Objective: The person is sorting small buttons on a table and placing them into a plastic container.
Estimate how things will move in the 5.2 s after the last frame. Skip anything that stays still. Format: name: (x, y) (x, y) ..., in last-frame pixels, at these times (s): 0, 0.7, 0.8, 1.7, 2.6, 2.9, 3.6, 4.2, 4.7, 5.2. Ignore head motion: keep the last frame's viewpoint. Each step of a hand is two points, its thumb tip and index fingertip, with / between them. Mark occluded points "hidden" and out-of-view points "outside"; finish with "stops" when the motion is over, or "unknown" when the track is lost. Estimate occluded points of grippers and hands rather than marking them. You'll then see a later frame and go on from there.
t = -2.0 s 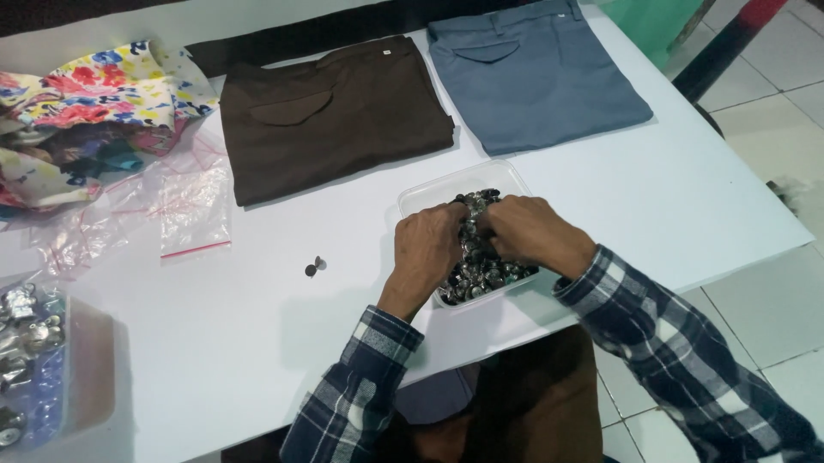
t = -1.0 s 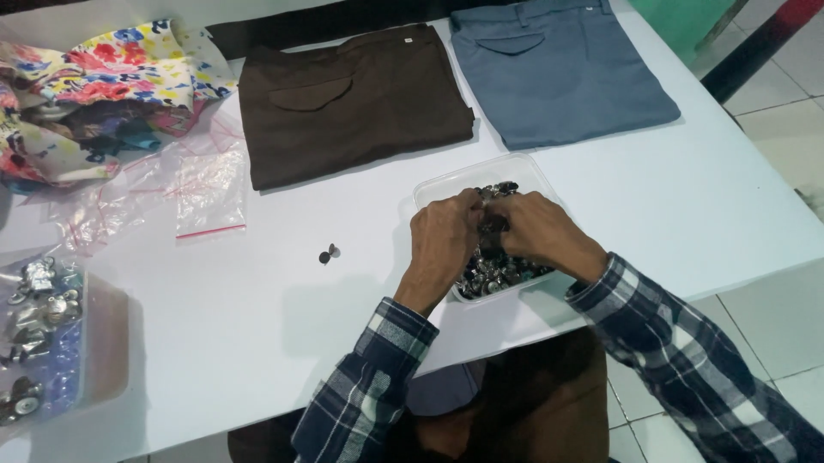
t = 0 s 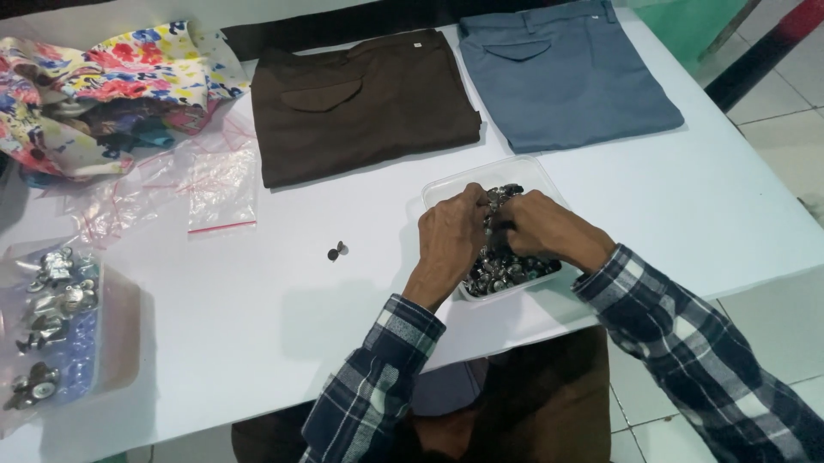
small dark metal button: hidden hidden hidden hidden hidden hidden hidden (507, 209) (500, 196) (428, 205)
left hand: (479, 213)/(482, 208) (478, 213)/(483, 209) (478, 214)/(483, 210) (478, 207)/(481, 204) (477, 207)/(480, 200) (477, 207)/(480, 202) (477, 208)/(481, 202) (480, 205)/(483, 200) (492, 199)/(493, 189) (427, 210)/(423, 201)
right hand: (510, 233)/(506, 229) (499, 217)/(486, 209) (506, 222)/(499, 210) (521, 226)/(514, 224) (513, 229)/(500, 219) (510, 235)/(506, 228) (519, 220)/(509, 218) (513, 213)/(505, 202) (503, 205)/(495, 190) (436, 215)/(430, 194)

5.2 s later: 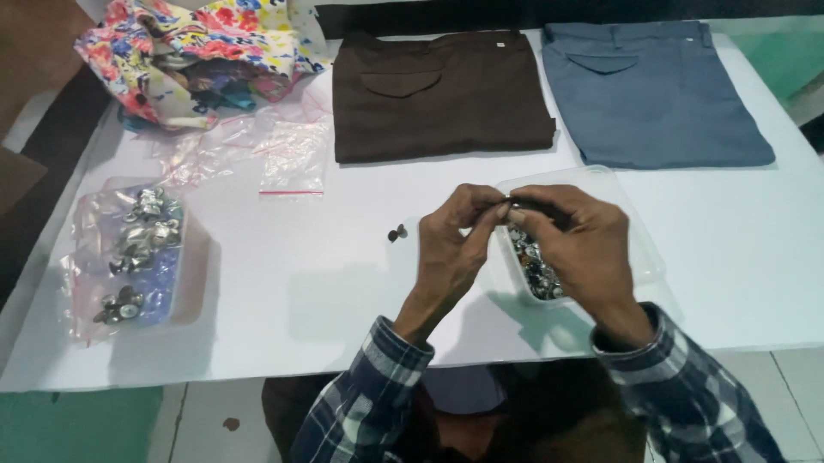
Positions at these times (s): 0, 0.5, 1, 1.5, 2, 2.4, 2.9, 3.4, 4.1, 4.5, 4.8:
small dark metal button: (509, 202) (398, 235) (395, 233) (400, 234) (400, 237) (401, 237) (405, 240) (406, 244) (412, 242) stops
left hand: (506, 207)/(505, 198) (390, 248)/(389, 240) (385, 245)/(386, 233) (384, 249)/(390, 221) (383, 253)/(392, 225) (390, 258)/(395, 225) (395, 260)/(398, 223) (398, 257)/(396, 224) (399, 255)/(390, 224) (401, 257)/(396, 227) (405, 258)/(390, 224)
right hand: (515, 213)/(513, 192) (402, 248)/(399, 233) (400, 251)/(402, 226) (399, 249)/(402, 223) (397, 247)/(400, 224) (400, 249)/(401, 225) (408, 255)/(411, 225) (409, 254)/(409, 229) (412, 252)/(411, 224) stops

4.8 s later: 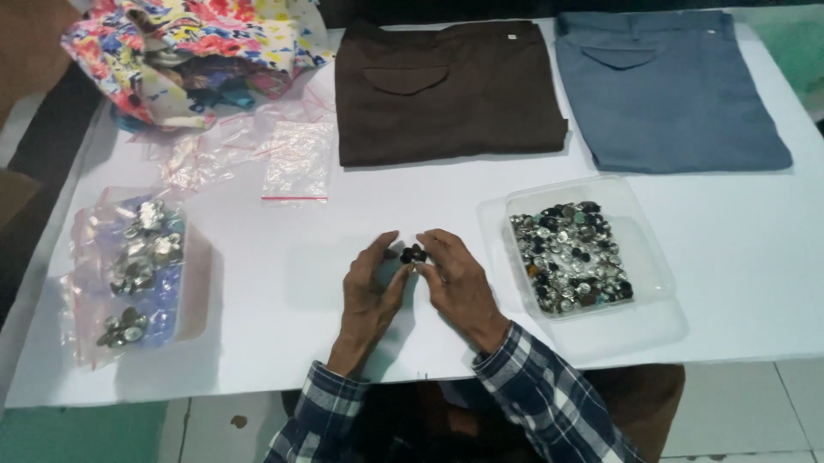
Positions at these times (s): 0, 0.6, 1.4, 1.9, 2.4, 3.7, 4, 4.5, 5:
left hand: (410, 269)/(395, 235) (560, 262)/(578, 265) (556, 245)/(557, 241) (564, 221)/(573, 222) (563, 215)/(574, 203) (575, 245)/(586, 237) (606, 230)/(631, 192) (615, 218)/(616, 213) (596, 209)/(604, 203)
right hand: (420, 263)/(417, 236) (631, 256)/(607, 246) (590, 261)/(593, 266) (598, 240)/(590, 236) (583, 265)/(573, 264) (623, 231)/(613, 219) (634, 216)/(622, 210) (606, 213)/(596, 223) (619, 206)/(609, 190)

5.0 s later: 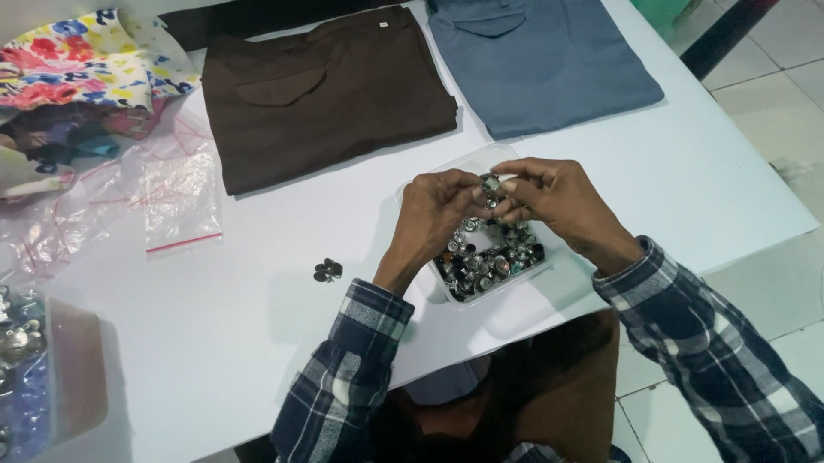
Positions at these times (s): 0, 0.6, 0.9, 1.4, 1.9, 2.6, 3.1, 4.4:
left hand: (482, 194)/(490, 185) (454, 204)/(474, 176) (446, 206)/(468, 174) (444, 199)/(466, 175) (486, 215)/(487, 188) (483, 189)/(487, 178) (476, 182)/(479, 183) (476, 190)/(477, 176)
right hand: (502, 186)/(493, 172) (513, 191)/(493, 193) (492, 208)/(471, 200) (494, 225)/(488, 223) (487, 197)/(484, 196) (501, 222)/(494, 221) (504, 196)/(491, 188) (507, 232)/(500, 236)

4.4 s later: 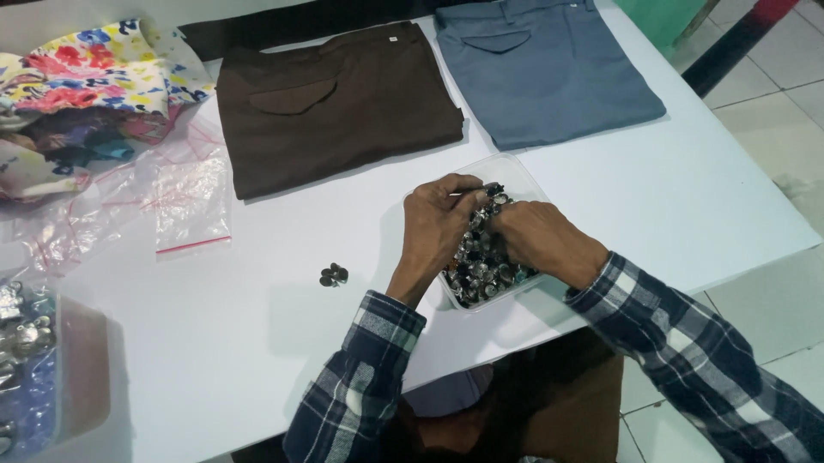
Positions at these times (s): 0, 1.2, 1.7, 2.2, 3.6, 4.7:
small dark metal button: (482, 192) (477, 186) (475, 187) (478, 190) (321, 303) hidden
small dark metal button: hidden hidden hidden (503, 207) (344, 298) hidden
left hand: (483, 195)/(483, 182) (474, 187)/(482, 175) (474, 192)/(481, 179) (478, 195)/(485, 183) (312, 310)/(316, 302) (454, 250)/(461, 230)
right hand: (511, 238)/(505, 242) (514, 218)/(496, 209) (509, 230)/(499, 219) (509, 215)/(500, 210) (351, 296)/(347, 290) (516, 235)/(502, 227)

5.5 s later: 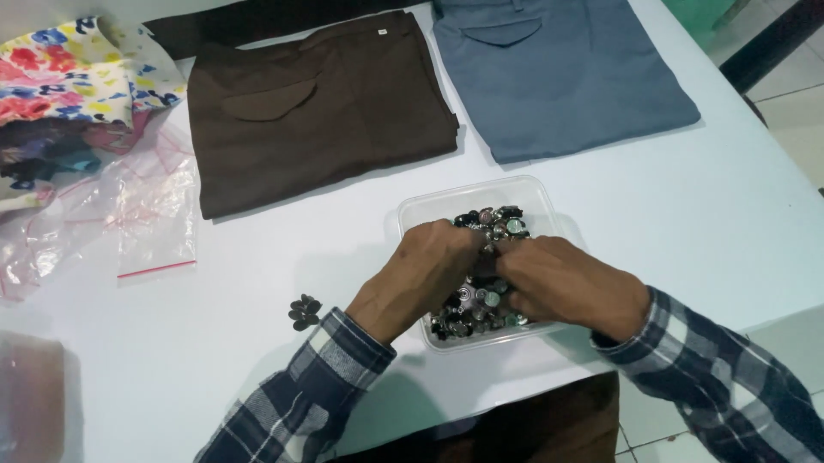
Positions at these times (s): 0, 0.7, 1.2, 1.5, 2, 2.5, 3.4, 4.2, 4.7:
left hand: (456, 258)/(465, 254) (446, 244)/(471, 220) (446, 244)/(467, 226) (461, 246)/(474, 228) (485, 271)/(497, 245) (472, 256)/(486, 239) (466, 246)/(482, 231) (460, 248)/(471, 234) (461, 245)/(473, 233)
right hand: (509, 296)/(500, 281) (495, 309)/(491, 302) (493, 296)/(494, 283) (494, 278)/(486, 265) (493, 268)/(488, 243) (493, 268)/(484, 238) (492, 254)/(480, 237) (514, 262)/(509, 259) (516, 280)/(507, 265)

